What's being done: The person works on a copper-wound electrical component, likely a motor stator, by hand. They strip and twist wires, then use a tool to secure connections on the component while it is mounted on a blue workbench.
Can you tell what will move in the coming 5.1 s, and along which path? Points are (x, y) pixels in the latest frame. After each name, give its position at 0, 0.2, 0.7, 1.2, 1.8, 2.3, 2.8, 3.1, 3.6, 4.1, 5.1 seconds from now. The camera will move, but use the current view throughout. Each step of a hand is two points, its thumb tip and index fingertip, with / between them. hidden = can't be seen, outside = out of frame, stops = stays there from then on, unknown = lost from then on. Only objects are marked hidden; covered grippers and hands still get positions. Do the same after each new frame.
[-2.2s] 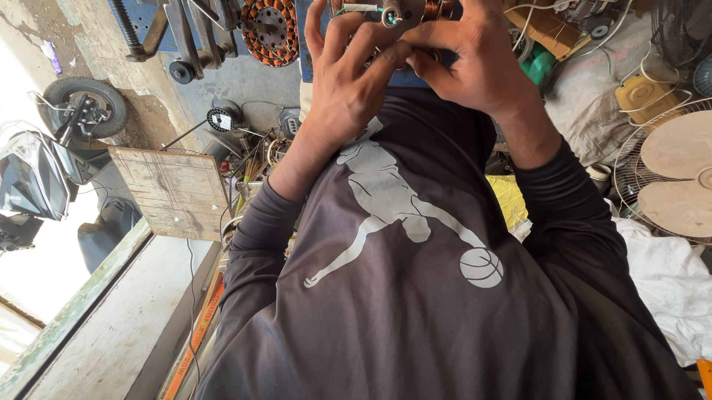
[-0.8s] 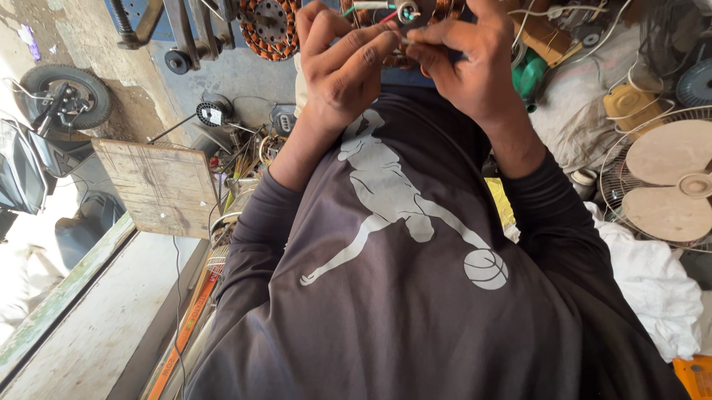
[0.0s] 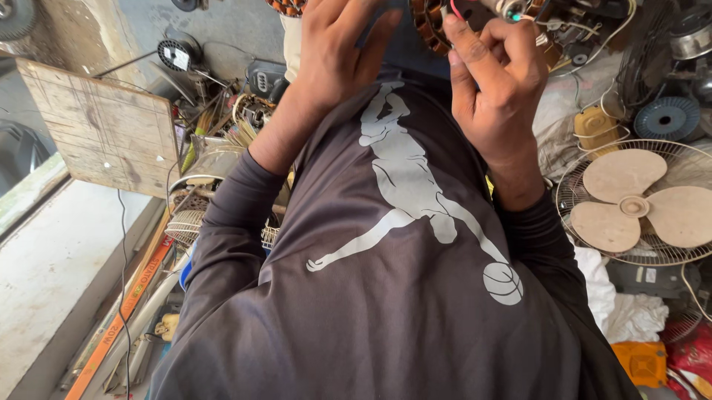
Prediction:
copper-wound stator with shaft and lead wires: (462, 11) (461, 16) (462, 31) (463, 35) (440, 23) (435, 12) (436, 7) (429, 8) outside outside outside
left hand: (394, 13)/outside (404, 11)/(405, 1) (414, 56)/(430, 52) (431, 52)/(450, 39) (425, 53)/(433, 34) (417, 55)/(417, 39) (418, 60)/(440, 36) (422, 51)/(436, 33) (428, 57)/(431, 41) (429, 55)/(439, 31) (433, 62)/(430, 60)
right hand: (451, 47)/(449, 20) (453, 50)/(451, 36) (485, 58)/(497, 51) (456, 59)/(479, 32) (462, 31)/(478, 32) (459, 41)/(472, 36) (440, 61)/(453, 53) (452, 49)/(453, 46) (456, 45)/(454, 38) (454, 44)/(459, 38) (460, 64)/(465, 52)

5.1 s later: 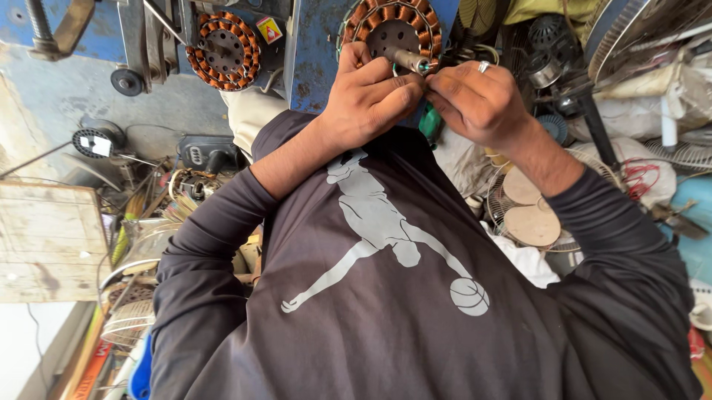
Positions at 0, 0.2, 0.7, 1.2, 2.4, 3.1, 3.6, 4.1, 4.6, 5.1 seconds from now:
copper-wound stator with shaft and lead wires: (392, 39) (394, 35) (401, 36) (402, 39) (408, 36) stops
left hand: (414, 94)/(414, 91) (412, 97)/(416, 90) (416, 98)/(423, 91) (417, 95)/(425, 89) (423, 94)/(427, 89) (422, 94)/(425, 92) (424, 90)/(428, 89) (425, 84)/(430, 84) (427, 80)/(430, 86) (431, 80)/(431, 82)
right hand: (433, 93)/(437, 83) (427, 80)/(427, 93) (433, 92)/(437, 88) (430, 90)/(438, 87) (437, 84)/(432, 97) (433, 89)/(431, 91) (430, 78)/(428, 98) (436, 82)/(434, 90) (430, 85)/(428, 102) (437, 85)/(439, 90)

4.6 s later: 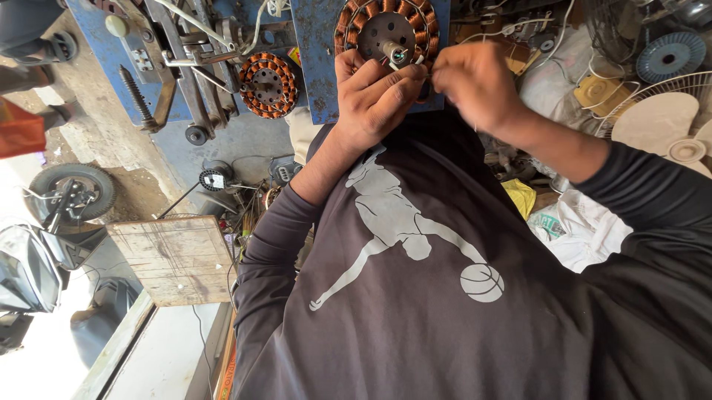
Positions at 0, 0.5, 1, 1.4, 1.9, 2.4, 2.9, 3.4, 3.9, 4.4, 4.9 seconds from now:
copper-wound stator with shaft and lead wires: (387, 37) (388, 35) (397, 35) (405, 40) (384, 46) (379, 54) (373, 31) (382, 25) (382, 36) (385, 44) (386, 46)
left hand: (418, 74)/(417, 81) (423, 72)/(418, 77) (402, 80)/(389, 77) (405, 97)/(407, 82) (389, 77)/(386, 52) (385, 95)/(386, 72) (366, 65)/(368, 54) (374, 54)/(375, 49) (357, 61)/(348, 41) (376, 50)/(381, 44) (374, 44)/(375, 41)
right hand: (436, 73)/(438, 91) (435, 75)/(441, 78) (431, 93)/(438, 68) (415, 71)/(424, 60) (401, 75)/(402, 66) (390, 86)/(402, 78) (388, 80)/(401, 49) (384, 66)/(390, 53) (417, 53)/(420, 34) (401, 64)/(407, 54) (393, 65)/(413, 55)

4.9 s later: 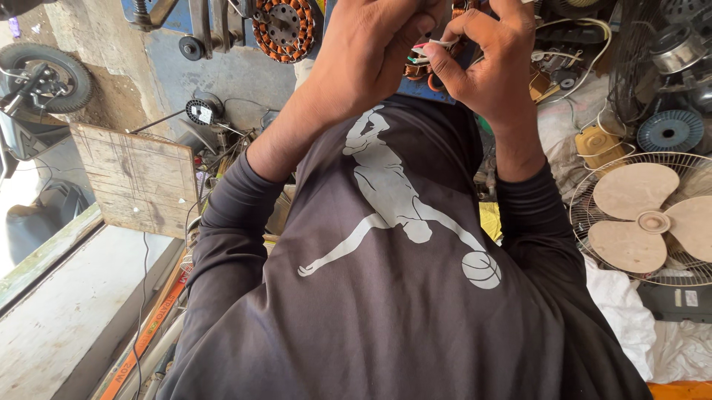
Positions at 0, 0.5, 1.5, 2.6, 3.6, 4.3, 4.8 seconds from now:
copper-wound stator with shaft and lead wires: (432, 28) (425, 31) (429, 36) (400, 20) (424, 41) (411, 34) (394, 24)
left hand: (425, 19)/(428, 16) (417, 23)/(418, 13) (422, 36)/(431, 24) (415, 61)/(417, 22) (421, 48)/(423, 37) (423, 59)/(429, 37) (390, 54)/(387, 32)
right hand: (429, 52)/(453, 48) (437, 56)/(457, 43) (439, 52)/(448, 37) (425, 52)/(437, 57) (419, 62)/(443, 55) (434, 64)/(444, 58) (420, 62)/(436, 54)

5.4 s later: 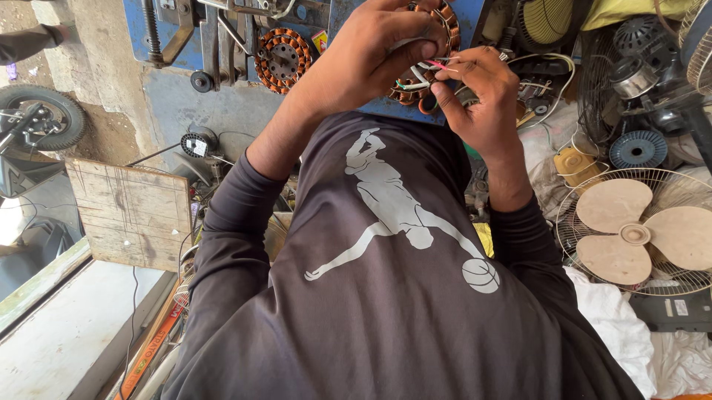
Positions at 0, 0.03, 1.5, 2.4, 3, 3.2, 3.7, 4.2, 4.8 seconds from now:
left hand: (436, 50)/(434, 47) (435, 50)/(432, 48) (425, 60)/(430, 38) (405, 89)/(412, 62) (406, 73)/(406, 61) (409, 73)/(415, 59) (418, 72)/(426, 57) (414, 69)/(423, 53) (412, 66)/(413, 61)
right hand: (431, 83)/(441, 72) (430, 84)/(439, 73) (427, 77)/(437, 75) (434, 84)/(440, 73) (418, 73)/(428, 73) (421, 75)/(430, 76) (421, 72)/(431, 66) (423, 74)/(434, 64) (427, 74)/(438, 68)

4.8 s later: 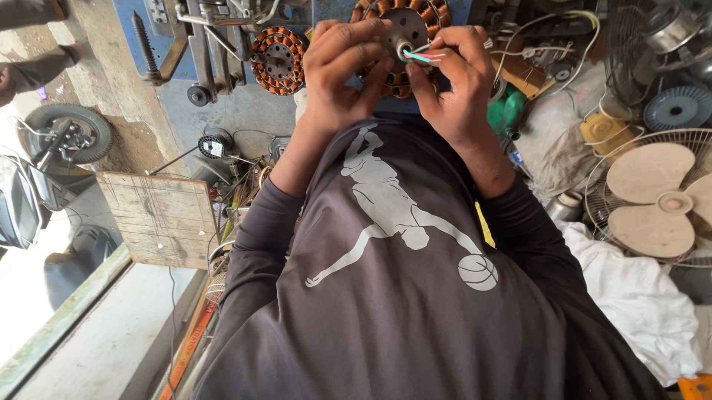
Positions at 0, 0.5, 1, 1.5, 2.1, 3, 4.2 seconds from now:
copper-wound stator with shaft and lead wires: (400, 33) (391, 35) (389, 41) (384, 46) (386, 39) (392, 44) (384, 57)
left hand: (386, 59)/(385, 53) (411, 65)/(398, 51) (416, 63)/(398, 41) (387, 57)/(381, 34) (390, 64)/(395, 35) (398, 71)/(411, 34) (403, 259)/(386, 213)
right hand: (407, 63)/(417, 55) (407, 67)/(421, 59) (400, 62)/(427, 53) (397, 54)/(407, 48) (408, 58)/(416, 50) (403, 75)/(408, 61) (485, 79)/(489, 71)

